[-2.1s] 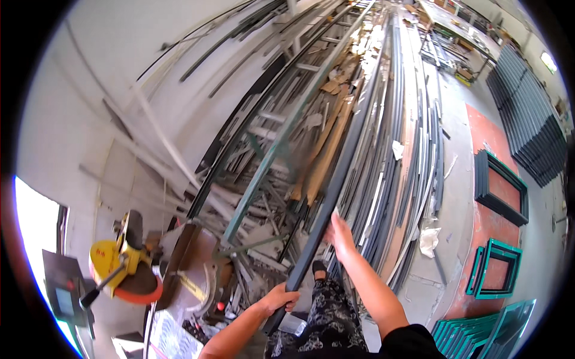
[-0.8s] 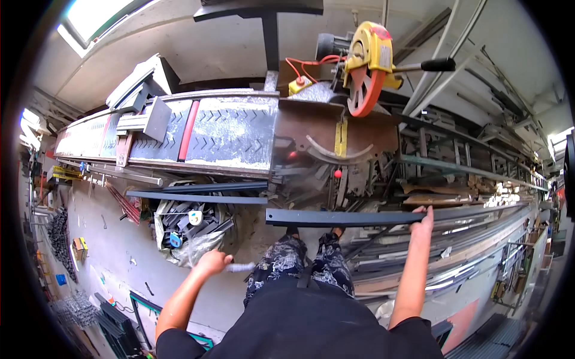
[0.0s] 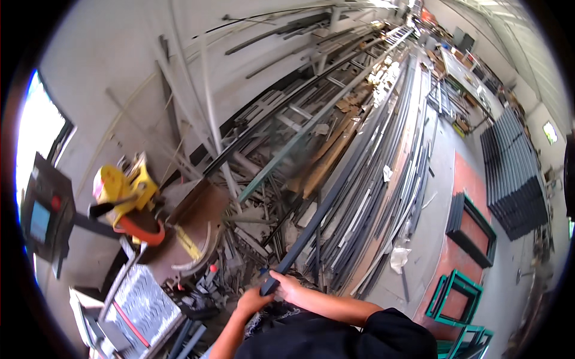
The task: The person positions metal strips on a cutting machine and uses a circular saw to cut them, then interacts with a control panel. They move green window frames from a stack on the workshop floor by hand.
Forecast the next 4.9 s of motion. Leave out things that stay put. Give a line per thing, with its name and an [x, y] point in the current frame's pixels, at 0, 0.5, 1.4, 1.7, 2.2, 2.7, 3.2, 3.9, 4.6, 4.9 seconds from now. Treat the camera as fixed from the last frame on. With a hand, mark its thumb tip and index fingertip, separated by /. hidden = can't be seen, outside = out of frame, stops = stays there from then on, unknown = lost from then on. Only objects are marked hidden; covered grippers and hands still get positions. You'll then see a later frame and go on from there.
long dark gray metal strip: [329, 199] [331, 202] [328, 222] [324, 229] [309, 218] [314, 168] [322, 154] [327, 179] [303, 164] [306, 175]
left hand: [274, 297]/[264, 297] [223, 348]/[211, 338] [235, 305]/[227, 300] [224, 312]/[218, 308] [201, 334]/[197, 331] [206, 320]/[199, 315] [235, 291]/[226, 288] [270, 278]/[274, 282] [232, 269]/[221, 265] [233, 288]/[222, 282]
right hand: [272, 270]/[272, 273] [337, 182]/[330, 192] [314, 227]/[315, 233] [305, 241]/[307, 246] [286, 234]/[288, 241] [300, 174]/[303, 180] [310, 159]/[310, 164] [316, 186]/[318, 190] [283, 180]/[284, 183] [283, 194]/[283, 198]

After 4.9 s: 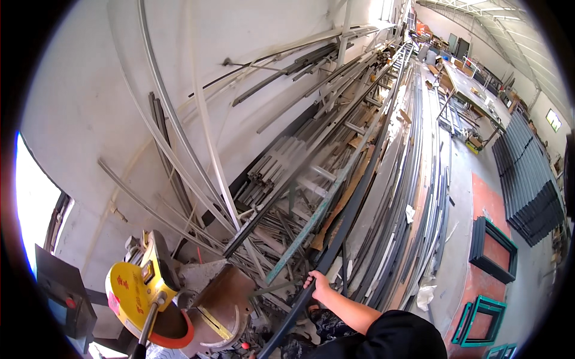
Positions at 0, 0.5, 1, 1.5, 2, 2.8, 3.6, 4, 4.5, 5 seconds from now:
long dark gray metal strip: [332, 250] [336, 233] [297, 275] [281, 263] [277, 266] [278, 241] [256, 247] stops
left hand: outside/[254, 358] [275, 342]/[265, 340] [259, 334]/[253, 332] [248, 354]/[239, 357] [249, 358]/outside [221, 315]/[221, 320] [212, 307]/[210, 313] [214, 302]/[210, 311] [212, 303]/[206, 313] [212, 304]/[205, 313]
right hand: [310, 272]/[311, 275] [320, 244]/[323, 249] [305, 250]/[306, 256] [285, 242]/[284, 236] [262, 284]/[258, 283] [300, 223]/[294, 220] [266, 245]/[263, 241] [268, 238]/[266, 236] [265, 244]/[262, 239] [264, 245]/[263, 239]

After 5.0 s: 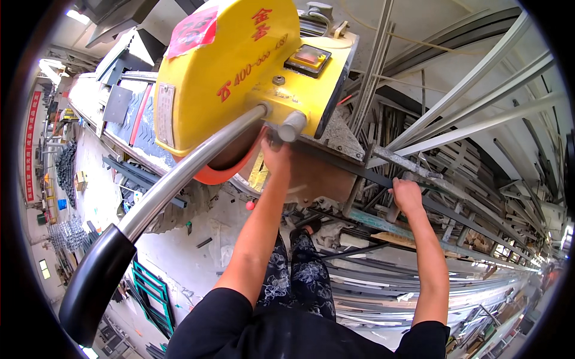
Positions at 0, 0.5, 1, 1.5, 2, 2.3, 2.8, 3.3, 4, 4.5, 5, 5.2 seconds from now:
long dark gray metal strip: [388, 182] [405, 192] [402, 191] [399, 189] [397, 188] [395, 187] [403, 190] [407, 204] [399, 189] stops
yellow circular saw head with handle: [234, 81] [234, 81] [234, 81] [234, 81] [234, 81] [234, 81] [234, 81] [234, 81] [234, 81] [234, 81] [234, 81] [237, 69]
left hand: [285, 142]/[268, 137] [286, 137]/[272, 134] [284, 146]/[271, 142] [278, 142]/[266, 140] [265, 158]/[254, 151] [100, 263]/[108, 252] [275, 141]/[285, 151] [263, 136]/[267, 143] [277, 137]/[281, 143] [284, 151]/[285, 155] unknown
right hand: [391, 191]/[398, 188] [374, 179]/[374, 173] [369, 182]/[373, 172] [367, 178]/[369, 172] [364, 173]/[365, 171] [362, 177]/[366, 169] [364, 173]/[365, 172] [356, 178]/[357, 178] [364, 179]/[368, 170] [369, 177]/[374, 171] [365, 172]/[367, 168] [368, 173]/[370, 168]

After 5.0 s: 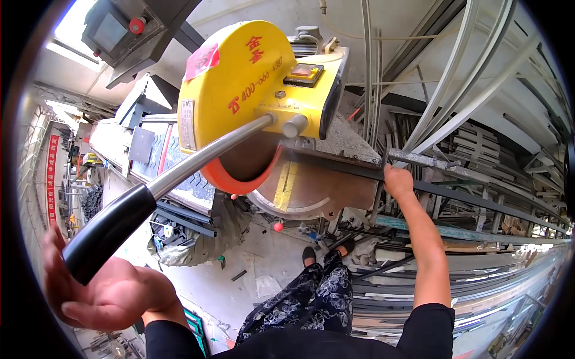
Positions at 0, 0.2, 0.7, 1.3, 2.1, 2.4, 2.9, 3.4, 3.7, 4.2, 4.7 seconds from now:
long dark gray metal strip: [420, 186] [424, 188] [424, 186] [424, 186] [429, 180] [437, 169] stops
yellow circular saw head with handle: [244, 90] [250, 89] [252, 128] [257, 142] [302, 141] [319, 136] [320, 133] [316, 134] [316, 136] [317, 136] [318, 140]
right hand: [389, 178]/[390, 174] [392, 179]/[393, 174] [393, 176]/[393, 172] [392, 176]/[392, 172] [399, 179]/[400, 164] [409, 177]/[406, 157] [410, 173]/[406, 154] stops

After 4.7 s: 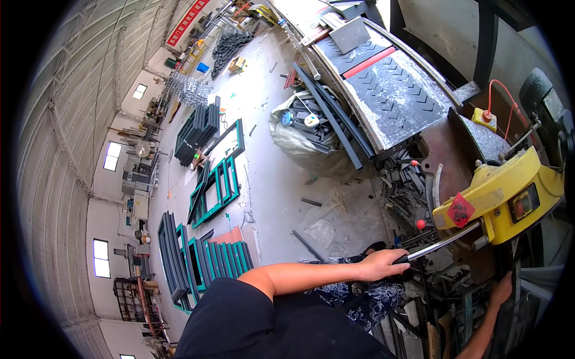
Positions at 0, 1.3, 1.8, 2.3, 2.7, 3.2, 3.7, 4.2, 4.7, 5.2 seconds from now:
long dark gray metal strip: [510, 303] [498, 316] [497, 308] [496, 323] [491, 332] [496, 315] [502, 257] [474, 188] [466, 155] [467, 165]
yellow circular saw head with handle: [499, 197] [541, 164] [560, 164] [552, 160] stops
right hand: [499, 283]/[511, 270] [495, 283]/[503, 280] [496, 276]/[498, 273] [495, 290]/[504, 283] [495, 298]/[497, 298] [493, 280]/[495, 280] [502, 194]/[506, 183] [455, 168]/[464, 163] [478, 195]/[471, 198] [478, 197]/[468, 195]

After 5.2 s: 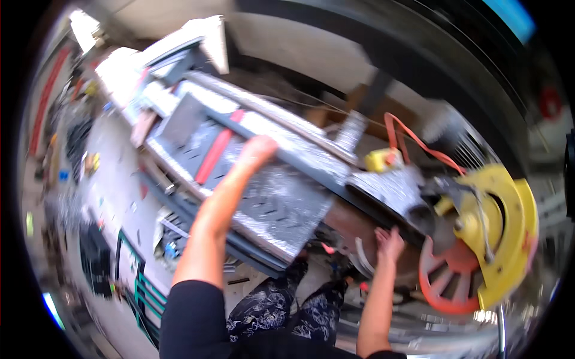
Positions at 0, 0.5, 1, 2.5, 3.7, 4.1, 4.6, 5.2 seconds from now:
long dark gray metal strip: [377, 214] [380, 214] [376, 209] [363, 201] hidden hidden hidden hidden
short dark gray cut metal strip: hidden hidden hidden hidden [302, 166] [286, 185] [231, 263] [189, 226]
yellow circular saw head with handle: [494, 233] [494, 233] [494, 233] [427, 243] [414, 228] [461, 239] [488, 229] [488, 229]
left hand: [270, 152]/[271, 150] [329, 196]/[331, 183] [329, 193]/[329, 184] [333, 192]/[332, 183] [325, 186]/[325, 176] [317, 206]/[315, 204] [283, 303]/[283, 299] [210, 251]/[210, 250]
right hand: [398, 226]/[387, 229] [390, 219]/[378, 221] [383, 334]/[376, 327] [378, 332]/[383, 332] [365, 317]/[371, 320] [439, 355]/[456, 344] [477, 336]/[497, 320] [250, 285]/[256, 279]

